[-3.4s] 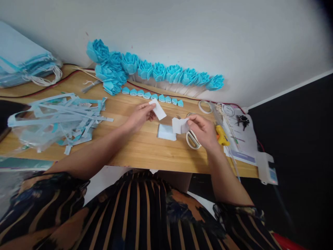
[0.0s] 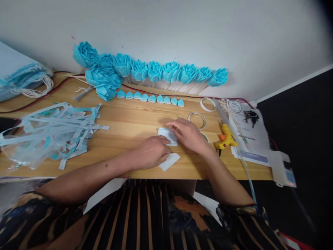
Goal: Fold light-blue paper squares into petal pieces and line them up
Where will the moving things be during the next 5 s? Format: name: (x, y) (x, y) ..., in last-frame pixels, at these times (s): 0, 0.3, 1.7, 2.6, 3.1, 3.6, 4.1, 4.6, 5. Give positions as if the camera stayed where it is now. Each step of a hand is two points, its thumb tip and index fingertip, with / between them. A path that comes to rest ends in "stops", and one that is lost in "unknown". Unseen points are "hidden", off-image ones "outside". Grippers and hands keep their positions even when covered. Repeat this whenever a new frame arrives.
light-blue and white paper square: (170, 161) hidden (161, 117) (162, 118) (163, 116) (166, 114) (166, 117) stops
right hand: (171, 130)/(164, 128) (166, 131)/(159, 130) (174, 118)/(170, 109) (169, 119)/(169, 109) (167, 122)/(168, 103) (166, 124)/(168, 103) (163, 125)/(165, 106) (164, 124)/(163, 110) (166, 122)/(165, 110)

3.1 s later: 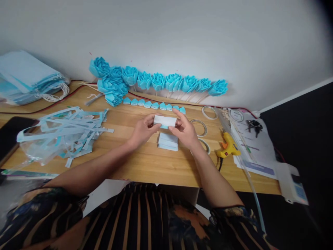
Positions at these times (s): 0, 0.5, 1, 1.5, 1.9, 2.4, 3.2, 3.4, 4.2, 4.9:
left hand: (162, 125)/(162, 116) (166, 125)/(165, 128) (164, 125)/(160, 132) (165, 126)/(161, 132) (166, 125)/(162, 131) (162, 122)/(162, 124) (162, 120)/(163, 123) (163, 121)/(163, 123) (163, 122)/(164, 124) (162, 123)/(161, 111)
right hand: (169, 127)/(170, 110) (167, 129)/(170, 110) (165, 130)/(167, 112) (165, 129)/(165, 115) (168, 127)/(167, 116) (174, 124)/(172, 113) (169, 127)/(169, 127) (169, 126)/(171, 126) (170, 125)/(173, 112) (168, 126)/(169, 112)

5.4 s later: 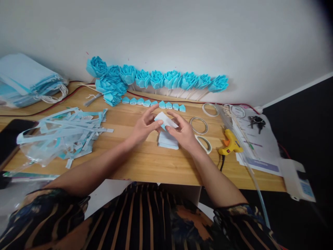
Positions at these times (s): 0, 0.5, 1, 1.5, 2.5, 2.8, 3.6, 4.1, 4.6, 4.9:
left hand: (164, 122)/(163, 108) (163, 121)/(163, 126) (162, 120)/(161, 126) (164, 122)/(163, 129) (165, 122)/(165, 127) (162, 121)/(162, 126) (165, 123)/(163, 129) (165, 124)/(165, 130) (164, 123)/(160, 127) (164, 123)/(163, 127)
right hand: (166, 127)/(166, 112) (172, 122)/(171, 109) (168, 129)/(159, 127) (167, 125)/(166, 125) (167, 126)/(164, 126) (167, 129)/(160, 126) (167, 125)/(167, 125) (168, 124)/(168, 118) (163, 129)/(165, 113) (164, 128)/(166, 111)

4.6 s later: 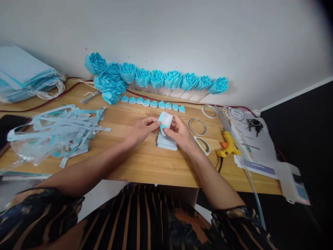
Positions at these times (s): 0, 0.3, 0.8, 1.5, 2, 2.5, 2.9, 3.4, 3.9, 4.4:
light-blue and white paper square: (165, 121) (166, 120) (167, 128) (164, 130) (164, 129) (162, 129) (164, 128) (169, 124) (164, 121) (165, 122)
right hand: (163, 129)/(164, 113) (163, 129)/(166, 111) (165, 126)/(167, 125) (170, 128)/(166, 128) (170, 128)/(166, 128) (169, 128)/(165, 129) (165, 127)/(164, 121) (169, 125)/(169, 115) (172, 120)/(172, 118) (167, 125)/(167, 112)

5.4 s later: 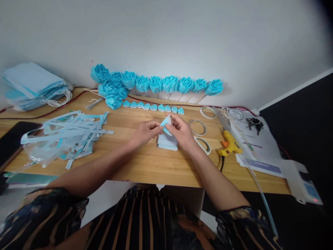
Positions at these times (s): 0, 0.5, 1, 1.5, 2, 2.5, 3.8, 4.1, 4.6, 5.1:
light-blue and white paper square: (166, 124) (167, 127) (165, 124) (162, 120) (162, 121) (163, 121) (165, 128) stops
left hand: (165, 128)/(162, 132) (166, 129)/(160, 133) (166, 127)/(161, 130) (162, 122)/(157, 128) (164, 124)/(158, 129) (165, 126)/(159, 130) (165, 133)/(160, 137) (166, 131)/(160, 134) stops
right hand: (165, 126)/(164, 115) (175, 117)/(171, 112) (165, 125)/(164, 115) (168, 128)/(164, 125) (166, 126)/(166, 127) (165, 127)/(165, 115) (164, 128)/(164, 127) (167, 127)/(161, 127) (171, 128)/(159, 126) (166, 128)/(160, 129)

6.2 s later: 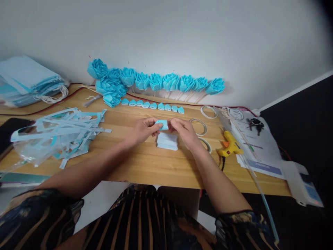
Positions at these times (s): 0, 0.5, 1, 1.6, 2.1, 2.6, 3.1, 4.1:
left hand: (165, 125)/(160, 129) (165, 124)/(159, 128) (163, 122)/(158, 127) (165, 124)/(160, 129) (166, 125)/(159, 130) (166, 129)/(159, 133) (167, 128)/(160, 130) (165, 134)/(160, 136)
right hand: (170, 120)/(167, 128) (169, 122)/(167, 122) (165, 127)/(164, 127) (165, 126)/(165, 115) (165, 126)/(163, 121) (166, 125)/(164, 117) (165, 126)/(162, 118) (165, 127)/(164, 126)

